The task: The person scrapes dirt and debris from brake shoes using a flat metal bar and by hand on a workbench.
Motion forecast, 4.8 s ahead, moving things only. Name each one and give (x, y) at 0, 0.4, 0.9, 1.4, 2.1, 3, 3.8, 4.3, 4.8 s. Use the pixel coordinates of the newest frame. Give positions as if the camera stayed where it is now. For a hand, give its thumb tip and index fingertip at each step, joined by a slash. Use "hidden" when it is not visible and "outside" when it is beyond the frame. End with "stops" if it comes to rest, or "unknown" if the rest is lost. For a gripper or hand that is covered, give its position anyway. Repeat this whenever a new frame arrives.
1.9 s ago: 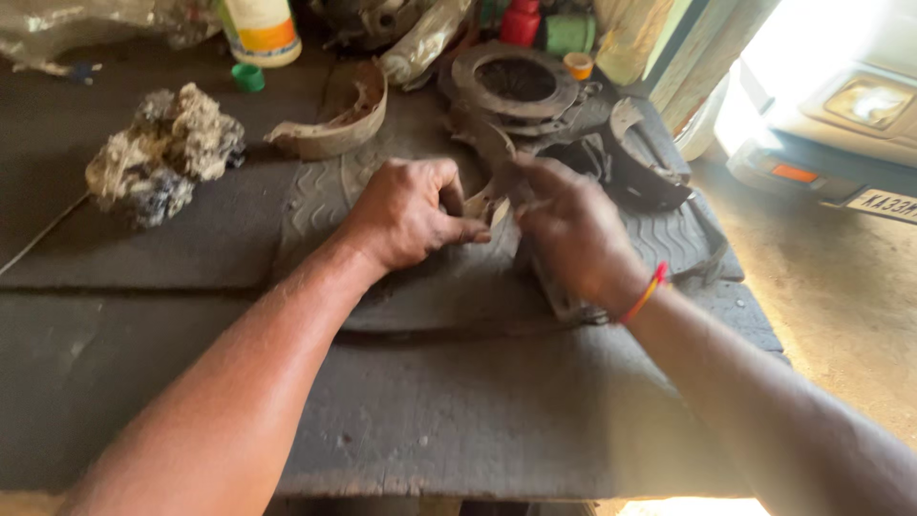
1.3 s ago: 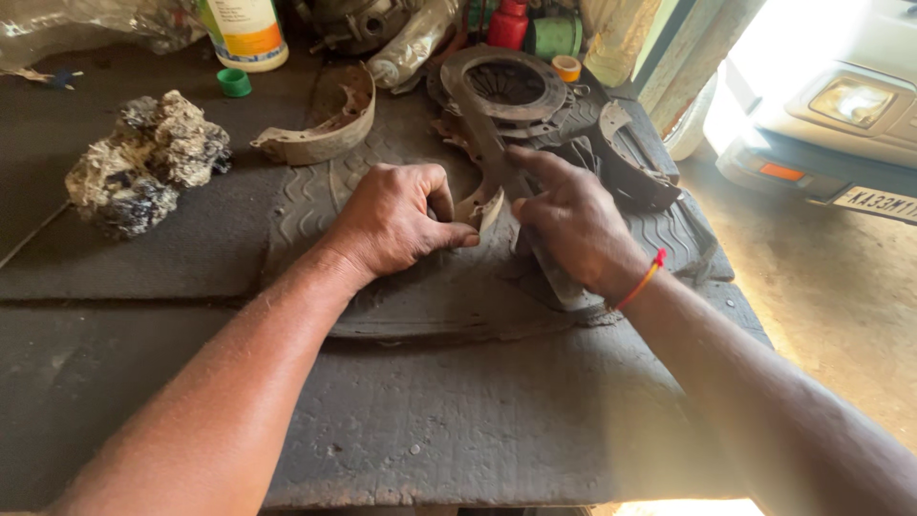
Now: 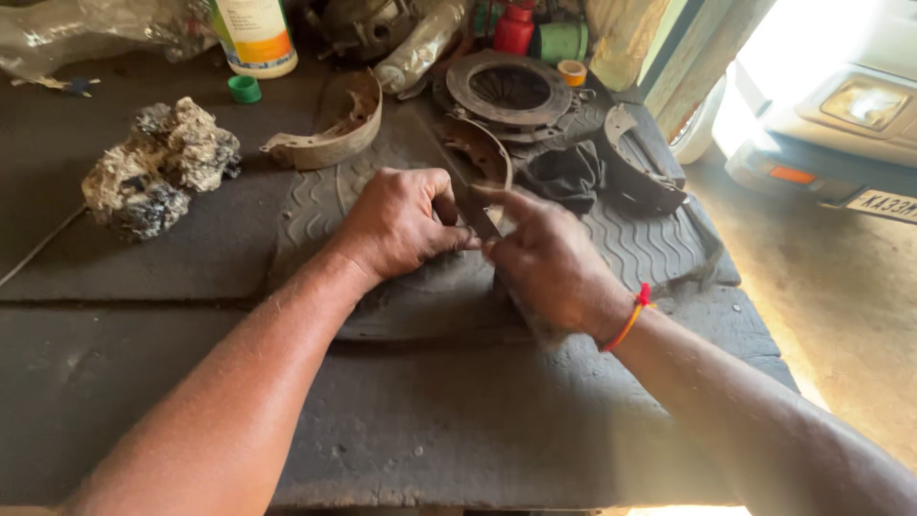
flat metal bar: (480, 218) (522, 146) (498, 181) (474, 208) (499, 178) (468, 201) (500, 177) (467, 195) (488, 193)
rusty curved brake shoe: (493, 165) (483, 179) (478, 198) (484, 165) (478, 198) (488, 167) (478, 198) (498, 169) (480, 216)
left hand: (471, 237)/(447, 215) (451, 249)/(422, 224) (462, 249)/(452, 206) (462, 247)/(446, 211) (463, 244)/(452, 204) (452, 246)/(446, 208) (463, 238)/(454, 204) (460, 253)/(452, 212) (458, 258)/(454, 211)
right hand: (495, 240)/(475, 182) (537, 204)/(533, 148) (509, 218)/(502, 154) (487, 244)/(464, 179) (500, 210)/(489, 149) (496, 239)/(476, 186) (505, 209)/(491, 148) (490, 232)/(471, 170) (502, 221)/(489, 161)

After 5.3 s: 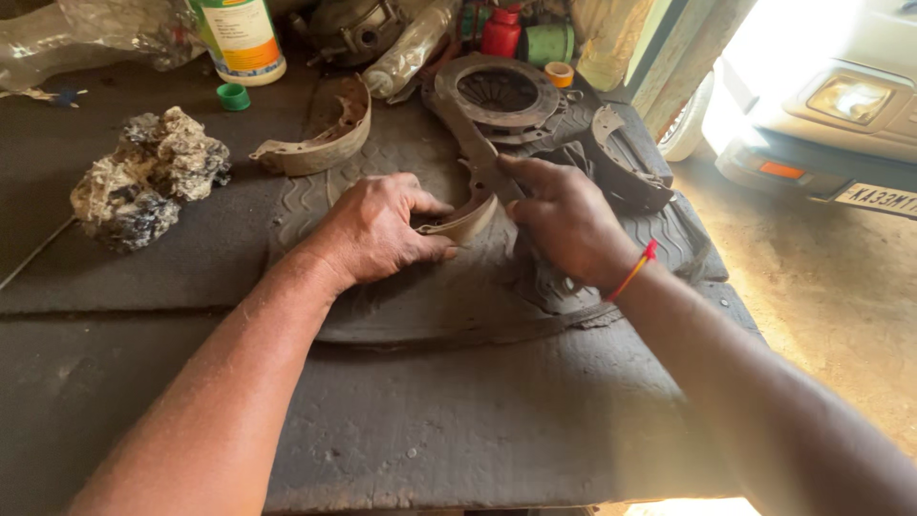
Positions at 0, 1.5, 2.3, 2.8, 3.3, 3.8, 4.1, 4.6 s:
flat metal bar: (499, 179) (497, 175) (503, 175) (479, 199) (516, 175) (482, 217) (489, 193) (560, 173)
rusty curved brake shoe: (477, 209) (476, 208) (483, 209) (468, 222) (487, 217) (465, 238) stops
left hand: (451, 260)/(450, 214) (468, 257)/(459, 227) (469, 259)/(452, 231) (461, 258)/(464, 225) (474, 271)/(455, 231) (480, 266)/(451, 235) (474, 263)/(451, 231) (451, 267)/(444, 231)
right hand: (505, 216)/(486, 163) (515, 216)/(500, 164) (512, 210)/(498, 152) (520, 238)/(501, 194) (533, 215)/(519, 153) (516, 236)/(492, 192) (509, 219)/(488, 173) (565, 196)/(554, 143)

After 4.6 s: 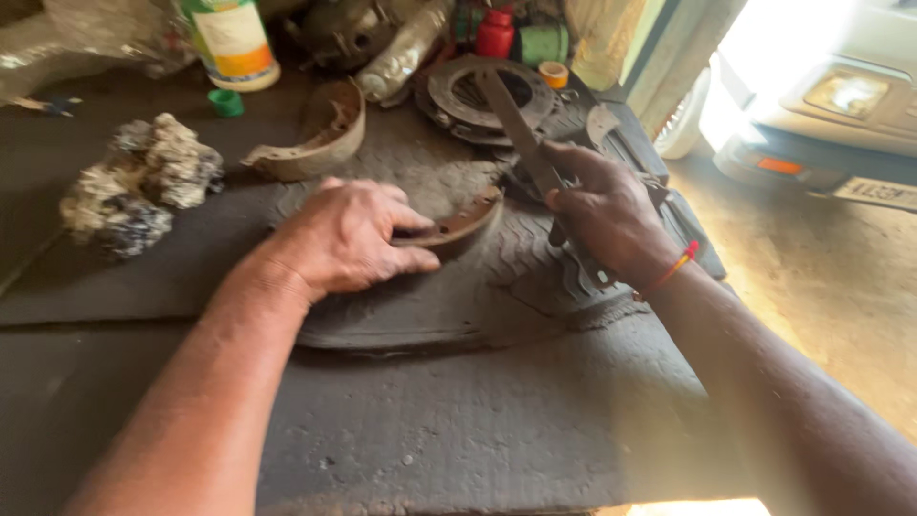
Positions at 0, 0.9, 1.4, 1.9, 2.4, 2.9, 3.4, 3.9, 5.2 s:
flat metal bar: (543, 172) (477, 193) (496, 184) (512, 178) (510, 173) (489, 192) (497, 181) (495, 190) (521, 171)
rusty curved brake shoe: (451, 234) (437, 231) (435, 229) (441, 238) (441, 231) (436, 226) (440, 229) (439, 232) (425, 211)
left hand: (435, 270)/(428, 233) (458, 265)/(427, 224) (448, 264)/(404, 242) (439, 273)/(416, 245) (450, 257)/(437, 224) (457, 258)/(435, 222) (453, 258)/(438, 228) (455, 260)/(435, 227) (428, 170)/(403, 196)
right hand: (548, 195)/(536, 142) (501, 226)/(473, 176) (513, 217)/(489, 164) (527, 209)/(514, 147) (527, 206)/(510, 152) (520, 220)/(487, 165) (528, 212)/(499, 159) (529, 215)/(497, 165) (531, 201)/(521, 145)

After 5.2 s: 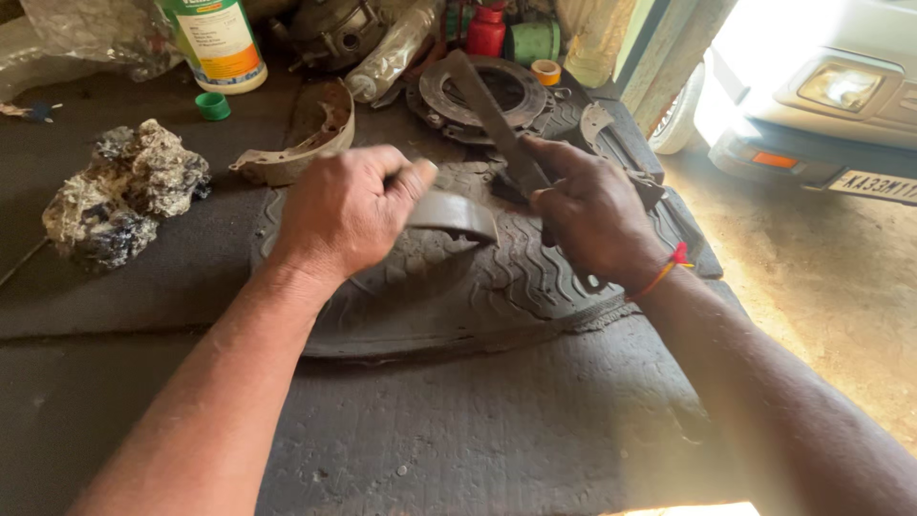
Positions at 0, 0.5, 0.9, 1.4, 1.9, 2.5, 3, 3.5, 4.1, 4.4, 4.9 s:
flat metal bar: (524, 169) (504, 206) (502, 210) (513, 224) (506, 225) (531, 168) (519, 184) (497, 188) (468, 210) (466, 221) (499, 187)
rusty curved brake shoe: (427, 211) (433, 186) (435, 188) (435, 189) (433, 183) (427, 204) (440, 215) (439, 208) (438, 220) (438, 222) (449, 219)
left hand: (429, 169)/(405, 196) (467, 207)/(437, 165) (462, 210)/(438, 168) (457, 208)/(434, 166) (459, 197)/(431, 158) (413, 191)/(395, 178) (439, 216)/(429, 199) (428, 207)/(422, 195) (428, 211)/(426, 195) (435, 205)/(427, 196) (435, 219)/(416, 226)
right hand: (535, 200)/(524, 143) (519, 242)/(497, 186) (513, 228)/(494, 176) (517, 247)/(494, 194) (515, 248)/(498, 198) (537, 198)/(533, 130) (530, 207)/(518, 149) (500, 219)/(487, 164) (498, 233)/(469, 188) (480, 235)/(458, 178) (504, 205)/(495, 146)

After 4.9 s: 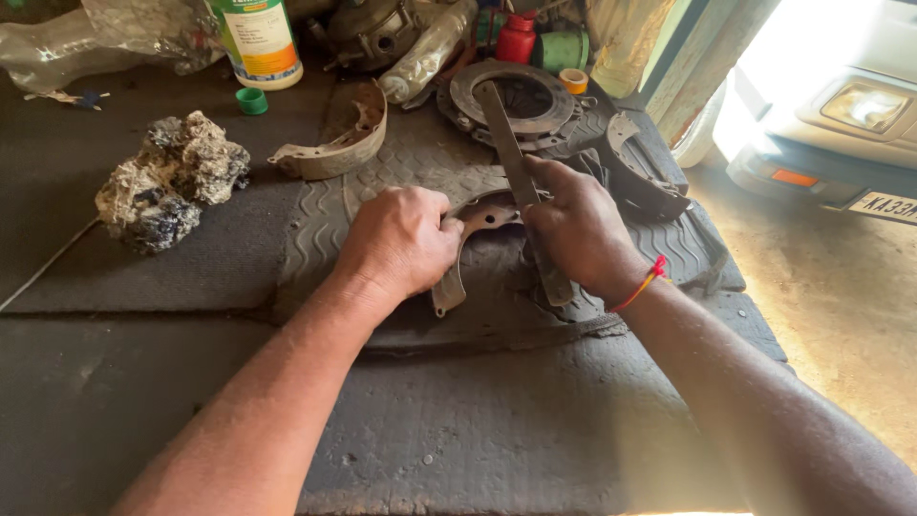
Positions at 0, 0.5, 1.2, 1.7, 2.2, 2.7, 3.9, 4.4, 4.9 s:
flat metal bar: (523, 189) (485, 209) (534, 178) (518, 192) (512, 197) (506, 208) (478, 229) (521, 195) (548, 186)
rusty curved brake shoe: (473, 218) (468, 223) (497, 209) (494, 208) (489, 203) (496, 215) (531, 195) (497, 194) (514, 195)
left hand: (459, 218)/(440, 224) (469, 216)/(443, 222) (475, 308)/(461, 214) (478, 291)/(459, 240) (480, 268)/(451, 239) (478, 266)/(454, 242) (461, 270)/(441, 242) (458, 260)/(437, 233) (465, 262)/(427, 239)
right hand: (527, 207)/(522, 150) (511, 240)/(490, 200) (547, 206)/(540, 155) (522, 222)/(505, 181) (532, 230)/(510, 191) (518, 236)/(486, 209) (496, 242)/(470, 186) (530, 228)/(506, 173) (557, 213)/(551, 159)

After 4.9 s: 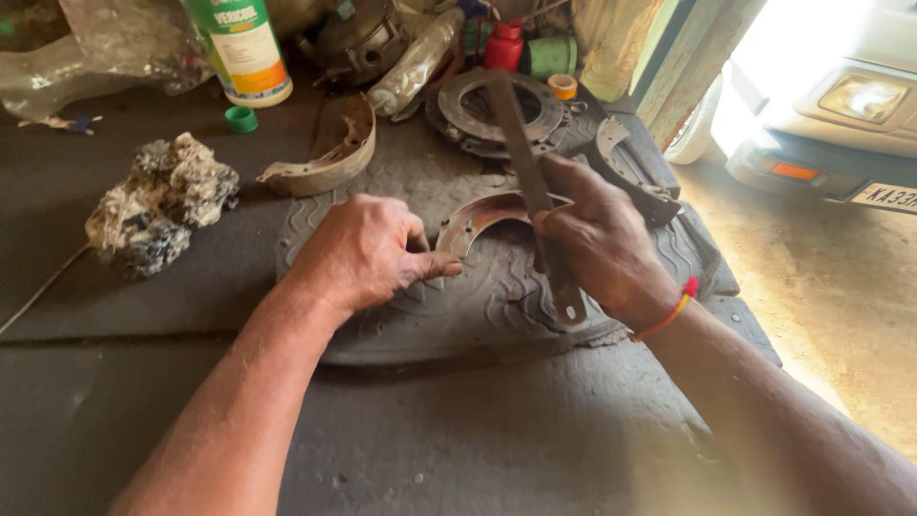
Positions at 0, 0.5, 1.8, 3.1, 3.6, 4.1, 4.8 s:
flat metal bar: (536, 195) (551, 162) (531, 211) (506, 175) (484, 154) (478, 199) (474, 226)
rusty curved brake shoe: (502, 205) (513, 207) (471, 206) (471, 221) (471, 221) (468, 225) (460, 200)
left hand: (455, 274)/(417, 251) (477, 280)/(448, 216) (409, 218)/(396, 171) (462, 235)/(431, 229) (489, 319)/(433, 261) (477, 290)/(423, 260) (481, 282)/(421, 247)
right hand: (545, 222)/(538, 167) (558, 209)/(552, 170) (550, 235)/(526, 204) (538, 215)/(521, 174) (557, 193)/(548, 168) (512, 219)/(538, 221) (502, 232)/(527, 235)

